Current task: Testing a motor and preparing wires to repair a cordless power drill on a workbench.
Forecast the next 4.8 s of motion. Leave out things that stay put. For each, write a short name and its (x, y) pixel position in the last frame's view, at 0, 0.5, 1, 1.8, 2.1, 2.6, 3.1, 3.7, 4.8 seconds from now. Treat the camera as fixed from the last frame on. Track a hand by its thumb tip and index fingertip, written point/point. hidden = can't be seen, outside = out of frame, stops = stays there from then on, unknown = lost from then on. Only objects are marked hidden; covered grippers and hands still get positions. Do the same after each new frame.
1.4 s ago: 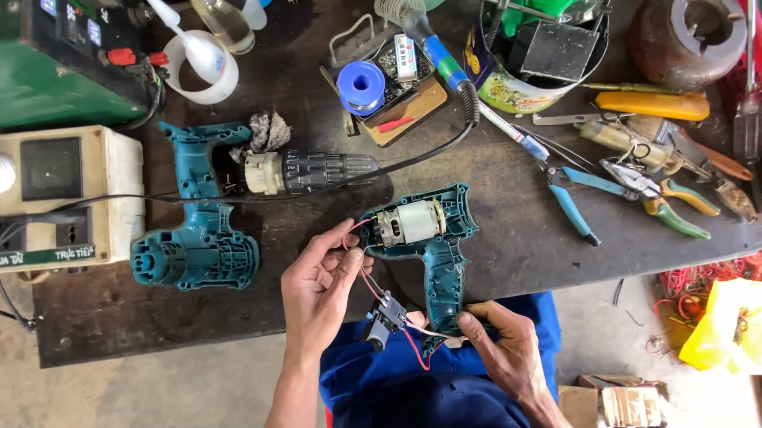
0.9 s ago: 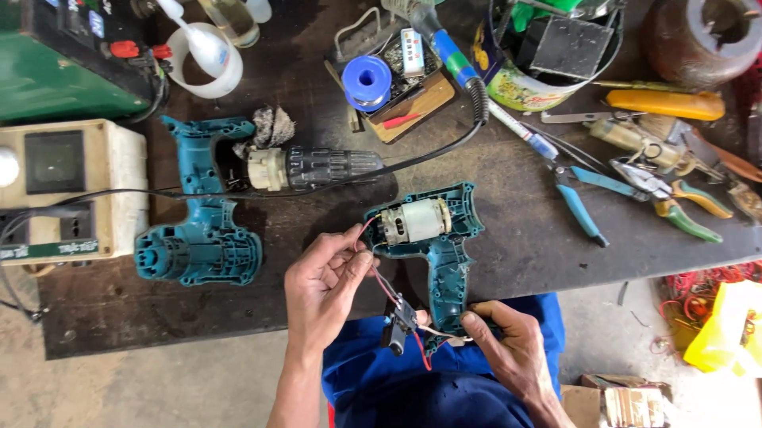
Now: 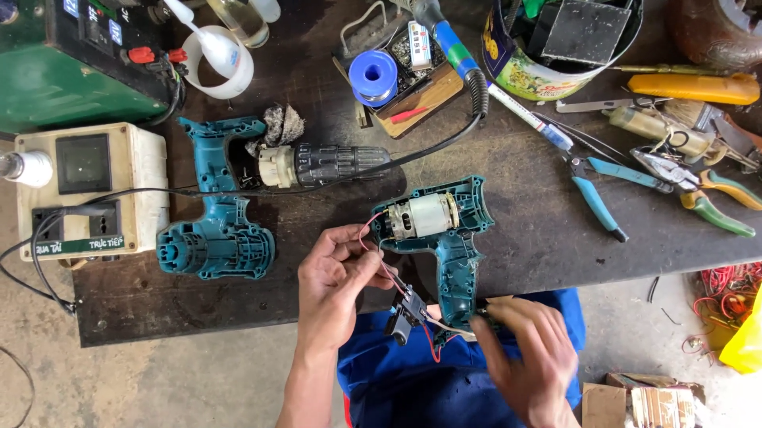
teal drill housing half with motor: (445, 237) (446, 238) (446, 236) (449, 232) (447, 232) (447, 231) (446, 231) (447, 232) (460, 229)
black trigger switch with wires: (407, 314) (412, 320) (433, 312) (466, 253) (465, 245) (464, 244) (458, 248) (457, 292) (464, 288)
left hand: (376, 258)/(368, 231) (370, 243)/(371, 232) (367, 249)/(376, 233) (396, 256)/(390, 248) (395, 257)/(388, 245) (394, 257)/(386, 245) (392, 256)/(387, 245) (389, 250)/(389, 243) (395, 243)/(399, 237)
right hand: (474, 323)/(488, 317) (433, 322)/(436, 313) (421, 322)/(432, 306) (466, 262)/(469, 209) (465, 243)/(462, 203) (467, 243)/(458, 204) (461, 247)/(456, 206) (464, 248)/(446, 199) (449, 222)/(467, 173)

